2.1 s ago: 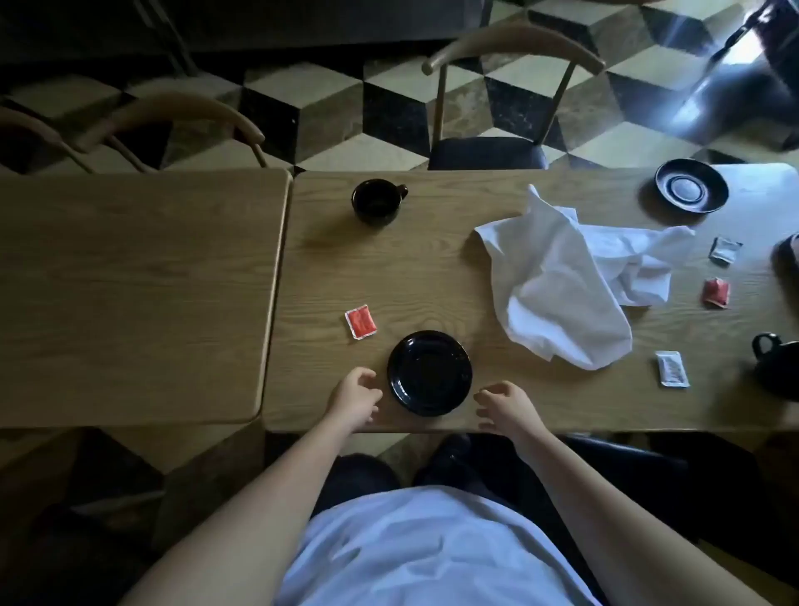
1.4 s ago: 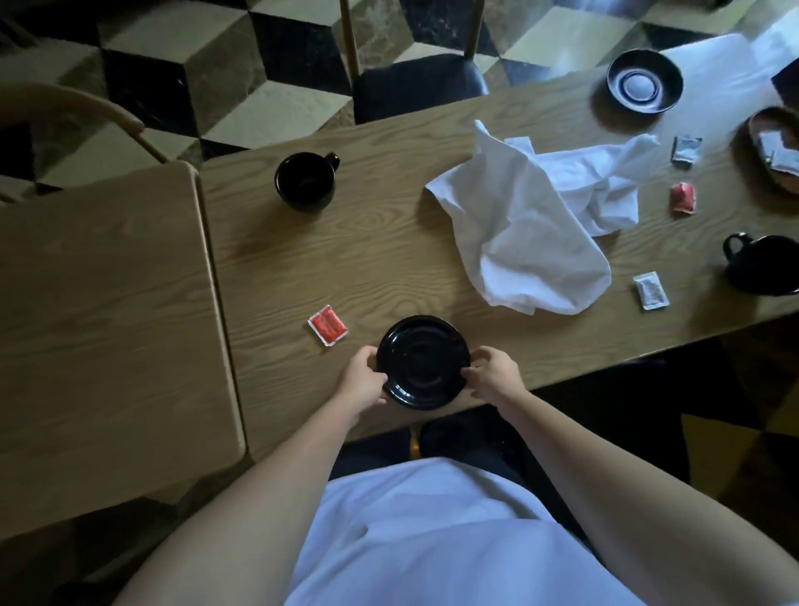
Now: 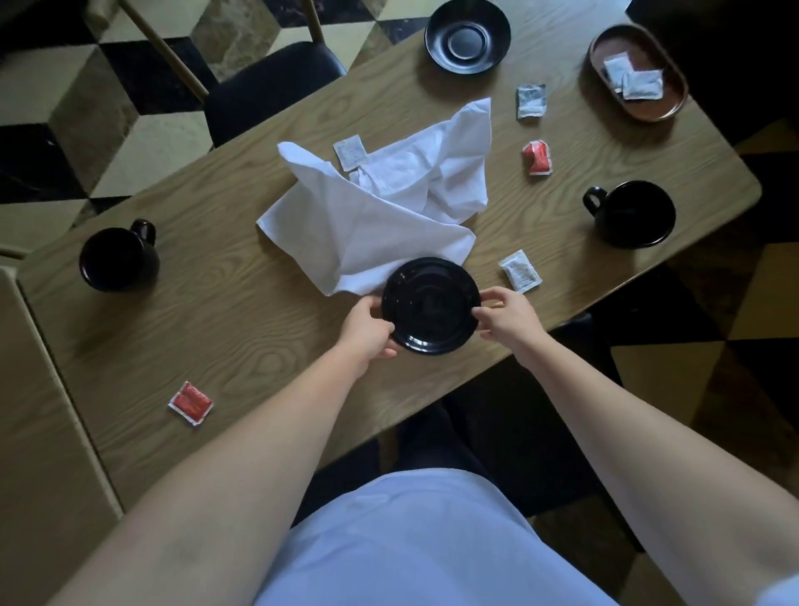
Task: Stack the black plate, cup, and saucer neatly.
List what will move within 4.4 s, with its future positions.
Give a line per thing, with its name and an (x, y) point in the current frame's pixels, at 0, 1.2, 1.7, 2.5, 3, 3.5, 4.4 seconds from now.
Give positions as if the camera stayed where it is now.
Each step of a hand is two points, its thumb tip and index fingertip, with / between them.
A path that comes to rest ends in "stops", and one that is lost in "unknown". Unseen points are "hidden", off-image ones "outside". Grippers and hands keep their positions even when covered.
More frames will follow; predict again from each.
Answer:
glossy black plate: (431, 305) (441, 347) stops
black saucer: (467, 36) (467, 36) (467, 36) (433, 43) (316, 98) (334, 105) (331, 102)
left hand: (385, 329)/(383, 302) (385, 326)/(378, 332) (403, 103)/(393, 88) (401, 75)/(393, 68) (291, 132)/(285, 134) (311, 131)/(305, 139) (335, 324)/(336, 320)
right hand: (475, 311)/(473, 300) (484, 305)/(494, 308) (500, 98)/(501, 81) (466, 57)/(467, 47) (351, 100)/(348, 87) (368, 110)/(369, 97) (399, 267)/(411, 260)

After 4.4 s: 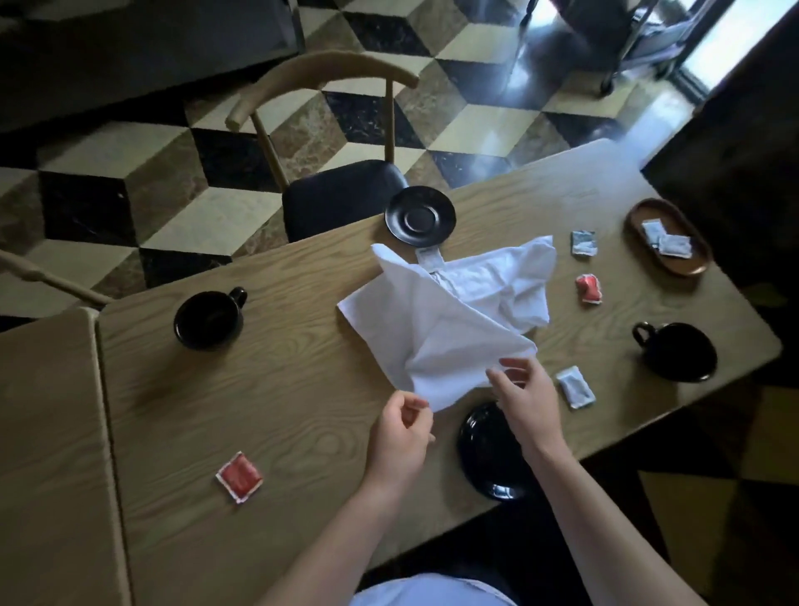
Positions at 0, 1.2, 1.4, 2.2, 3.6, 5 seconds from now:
black cup: (679, 351) (676, 350) (674, 351) (533, 419) (515, 450) (515, 450)
black cup: (207, 320) (207, 320) (207, 320) (207, 320) (207, 320) (287, 264)
left hand: (425, 415)/(427, 412) (652, 345)/(647, 334) (648, 349)/(643, 343) (513, 428)/(490, 439) (387, 415)/(389, 428) (262, 273)/(255, 267)
right hand: (490, 370)/(499, 364) (694, 367)/(682, 365) (694, 370)/(681, 367) (564, 411)/(550, 421) (490, 377)/(491, 372) (313, 264)/(299, 253)

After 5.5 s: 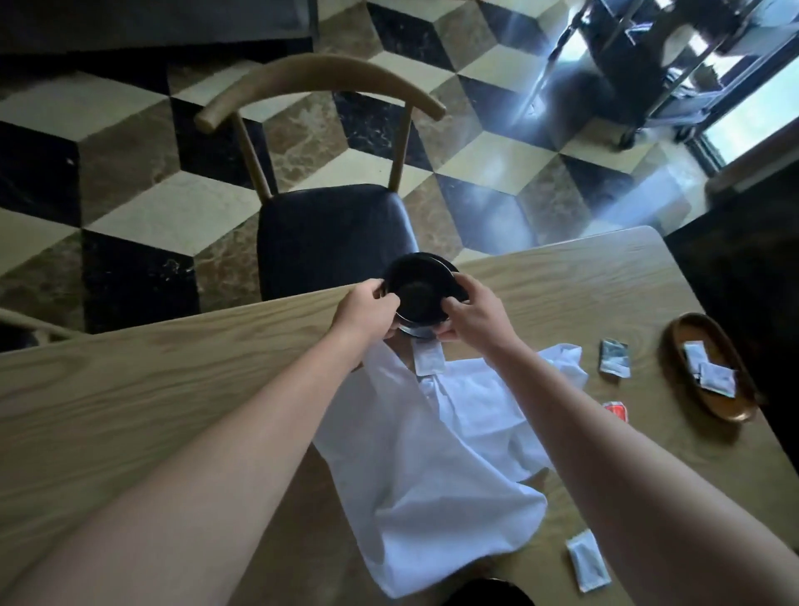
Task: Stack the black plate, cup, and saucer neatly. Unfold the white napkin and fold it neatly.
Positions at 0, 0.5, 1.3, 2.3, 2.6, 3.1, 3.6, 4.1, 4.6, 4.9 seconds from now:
white cloth napkin: (418, 481) (418, 481) (418, 481) (419, 475) (434, 478) outside outside outside outside outside
left hand: (392, 301)/(401, 297) (398, 292)/(414, 286) (407, 280)/(393, 278) (365, 514)/(363, 531) (390, 508)/(386, 514) outside unknown
right hand: (453, 307)/(438, 282) (464, 300)/(447, 276) (445, 290)/(453, 256) (363, 588)/(347, 597) (391, 568)/(372, 575) outside unknown

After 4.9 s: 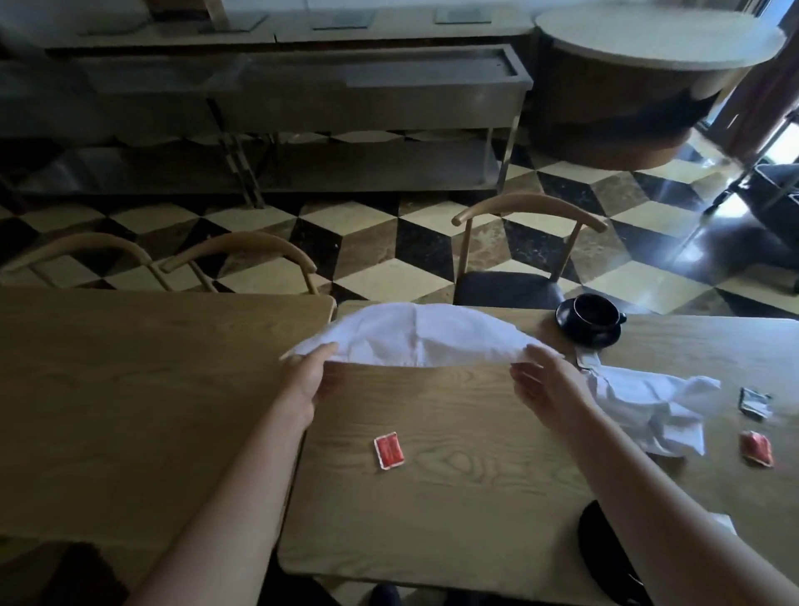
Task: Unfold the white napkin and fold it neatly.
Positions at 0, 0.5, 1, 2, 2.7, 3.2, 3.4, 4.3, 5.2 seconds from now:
white cloth napkin: (418, 335) (416, 418) (417, 420) (426, 375) stops
left hand: (338, 343)/(335, 349) (333, 507)/(336, 520) (319, 471)/(319, 475) (348, 342)/(347, 343) (351, 337)/(344, 342) (413, 407)/(415, 410) (402, 405)/(403, 411) (381, 402)/(387, 403) (481, 415)/(484, 416)
right hand: (523, 349)/(520, 352) (515, 524)/(510, 516) (534, 504)/(552, 504) (504, 343)/(512, 356) (501, 338)/(509, 352) (416, 409)/(414, 409) (428, 419)/(424, 416) (511, 373)/(513, 367) (483, 354)/(491, 352)

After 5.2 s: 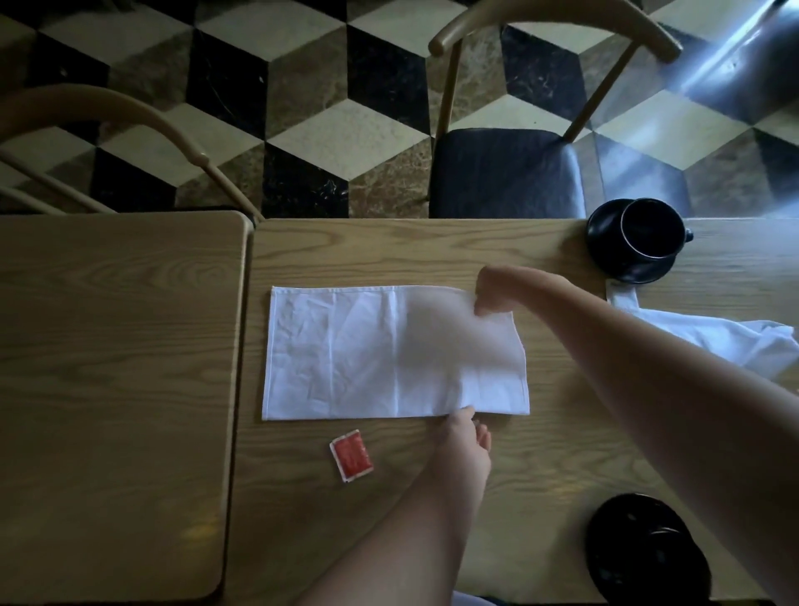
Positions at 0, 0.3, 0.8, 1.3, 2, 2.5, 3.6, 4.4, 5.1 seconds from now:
white cloth napkin: (397, 352) (378, 367) (387, 420) (408, 238) (395, 449) (389, 411) (394, 354) stops
left hand: (475, 407)/(480, 412) (393, 410)/(393, 411) (227, 390)/(230, 374) (253, 219)/(245, 180) (340, 602)/(343, 561) (312, 464)/(310, 464) (331, 301)/(323, 311) (363, 406)/(363, 416) (326, 414)/(323, 413)
right hand: (480, 312)/(491, 308) (464, 321)/(466, 329) (510, 330)/(519, 335) (543, 200)/(542, 205) (480, 561)/(487, 555) (469, 488)/(466, 469) (447, 301)/(453, 305) (402, 420)/(396, 419) (460, 401)/(468, 402)

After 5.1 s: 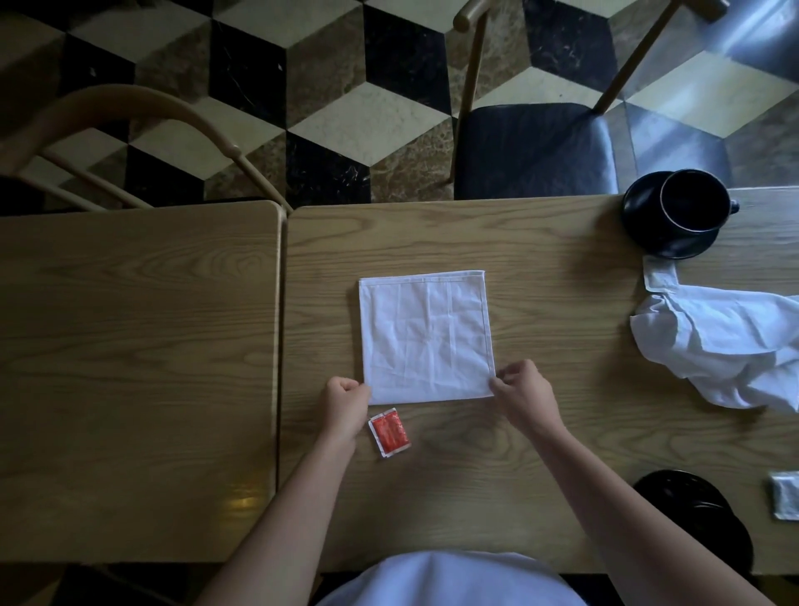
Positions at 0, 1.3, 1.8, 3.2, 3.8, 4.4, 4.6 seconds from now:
white cloth napkin: (426, 337) (433, 423) (432, 403) (431, 402) (429, 403) (415, 371) (415, 341)
left hand: (364, 394)/(362, 393) (362, 453)/(367, 448) (372, 388)/(369, 388) (373, 427)/(382, 423) (453, 447)/(456, 447) (429, 396)/(420, 380) (409, 363)/(397, 339)
right hand: (494, 380)/(502, 382) (507, 453)/(510, 451) (495, 376)/(493, 383) (477, 419)/(474, 428) (461, 378)/(463, 353) (438, 374)/(438, 362) (454, 367)/(467, 369)

